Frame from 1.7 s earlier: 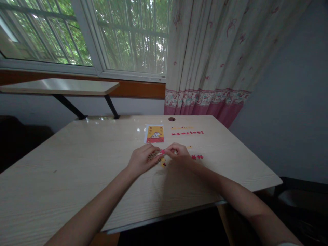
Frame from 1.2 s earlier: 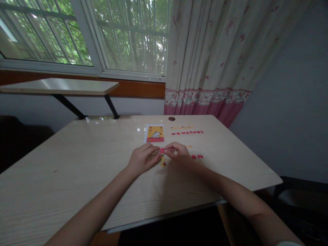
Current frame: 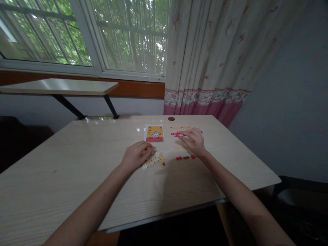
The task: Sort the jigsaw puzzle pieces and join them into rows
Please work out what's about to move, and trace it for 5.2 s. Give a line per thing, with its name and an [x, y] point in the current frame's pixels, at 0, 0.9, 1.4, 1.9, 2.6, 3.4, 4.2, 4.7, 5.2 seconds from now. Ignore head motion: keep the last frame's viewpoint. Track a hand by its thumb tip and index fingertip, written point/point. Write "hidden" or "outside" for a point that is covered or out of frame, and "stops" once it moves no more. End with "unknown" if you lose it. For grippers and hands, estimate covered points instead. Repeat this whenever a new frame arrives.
red puzzle piece: [177, 135] [207, 131] stops
yellow puzzle piece: hidden hidden hidden hidden hidden [167, 159] [163, 151] [163, 150] [174, 141]
left hand: [152, 150]/[152, 149] [149, 149]/[150, 148] [149, 149]/[150, 148] [149, 149]/[150, 148] [149, 150]/[150, 149] [153, 151]/[154, 152] [159, 155]/[160, 151] [158, 154]/[160, 149] [153, 152]/[154, 151]
right hand: [180, 137]/[178, 134] [207, 131]/[209, 130] [207, 133]/[207, 131] [207, 132]/[206, 131] [198, 133]/[197, 132] [171, 160]/[169, 162] [165, 150]/[164, 150] [165, 153]/[165, 149] [175, 145]/[173, 141]

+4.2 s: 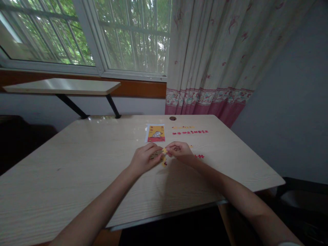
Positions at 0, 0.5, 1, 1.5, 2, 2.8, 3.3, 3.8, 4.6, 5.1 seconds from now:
yellow puzzle piece: [165, 150] [164, 150] [175, 141] [188, 130] [199, 128] [197, 127] stops
left hand: [161, 155]/[162, 151] [160, 154]/[161, 149] [155, 152]/[156, 151] [155, 152]/[156, 151] [154, 151]/[155, 151] [155, 151]/[155, 151] [155, 151]/[155, 152] [157, 153]/[157, 154] [160, 157]/[159, 157] [161, 160]/[162, 161]
right hand: [166, 150]/[166, 150] [167, 153]/[166, 148] [177, 145]/[175, 141] [190, 135]/[189, 131] [200, 129]/[200, 128] [197, 128]/[197, 126] [165, 165]/[167, 159] [169, 163]/[167, 162] [170, 166]/[170, 165] [167, 160]/[169, 159]

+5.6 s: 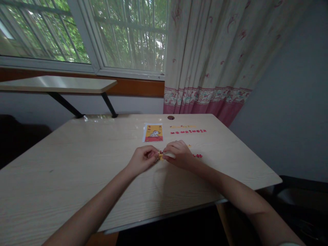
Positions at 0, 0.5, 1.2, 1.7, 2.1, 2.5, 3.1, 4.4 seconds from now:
yellow puzzle piece with a dark red spot: [161, 153] [166, 147] [180, 132] [169, 127] stops
yellow puzzle piece: [161, 158] [161, 158] [161, 158] [161, 158] [161, 158] [161, 158] [162, 157] [157, 150]
left hand: [158, 154]/[158, 157] [157, 153]/[158, 155] [153, 153]/[153, 154] [153, 153]/[153, 154] [153, 153]/[154, 155] [153, 153]/[153, 154] [154, 153]/[154, 155] [155, 148]/[155, 151]
right hand: [163, 157]/[164, 153] [169, 149]/[168, 145] [183, 135]/[182, 131] [170, 128]/[171, 127] [169, 128]/[170, 127] [166, 144]/[166, 144] [165, 159]/[163, 157] [159, 152]/[160, 151]

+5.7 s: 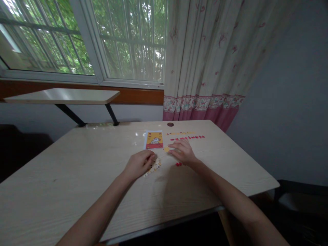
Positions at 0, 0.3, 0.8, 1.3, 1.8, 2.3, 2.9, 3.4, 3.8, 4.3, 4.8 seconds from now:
yellow puzzle piece: [167, 149] [180, 132] [197, 132] stops
right hand: [169, 152]/[169, 147] [182, 135]/[183, 132] [199, 133]/[199, 132] [195, 133]/[195, 132] [198, 132]/[198, 132] [198, 131]/[197, 132] [192, 131]/[191, 130] [160, 164]/[154, 161] [163, 165]/[160, 160] [162, 160]/[162, 159] [162, 157]/[160, 157]

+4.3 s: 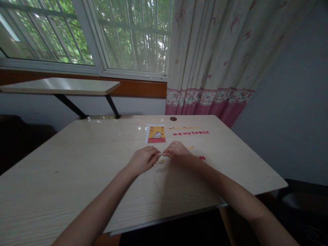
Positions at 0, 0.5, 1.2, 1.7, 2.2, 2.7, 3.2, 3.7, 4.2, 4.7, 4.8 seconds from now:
yellow puzzle piece with a black and white marking: [162, 154] [163, 153] [164, 153] [166, 151] [165, 151] [161, 153] [168, 151] [182, 135] [192, 136] [197, 147] [197, 147]
left hand: [159, 155]/[159, 157] [160, 151]/[159, 157] [161, 153]/[162, 156] [159, 157]/[158, 159] [161, 155]/[162, 155] [159, 153]/[158, 156] [159, 152]/[158, 154] [153, 153]/[154, 153] stops
right hand: [164, 155]/[164, 155] [165, 152]/[162, 152] [166, 155]/[164, 154] [168, 152]/[165, 150] [165, 151]/[167, 150] [164, 155]/[164, 151] [171, 152]/[170, 148] [185, 138]/[184, 135] [195, 137]/[193, 134] [199, 148]/[198, 146] [199, 148]/[198, 146]

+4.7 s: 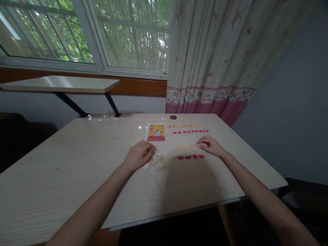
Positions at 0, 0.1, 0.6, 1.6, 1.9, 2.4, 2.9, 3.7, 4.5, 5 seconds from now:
white puzzle piece with black lines: hidden hidden hidden [165, 149] [164, 150] [163, 148] [166, 147] [182, 144] [180, 152] [179, 152]
left hand: [153, 150]/[154, 150] [153, 150]/[153, 150] [152, 150]/[153, 151] [159, 154]/[160, 151] [161, 154]/[161, 149] [159, 153]/[160, 148] [158, 153]/[160, 146] [150, 148]/[152, 147] [150, 148]/[152, 147] [159, 156]/[162, 153]
right hand: [199, 146]/[197, 144] [199, 146]/[197, 144] [197, 145]/[196, 143] [168, 149]/[168, 151] [166, 150]/[166, 152] [166, 151]/[165, 145] [170, 150]/[169, 145] [184, 145]/[183, 141] [182, 153]/[181, 150] [180, 152]/[178, 153]

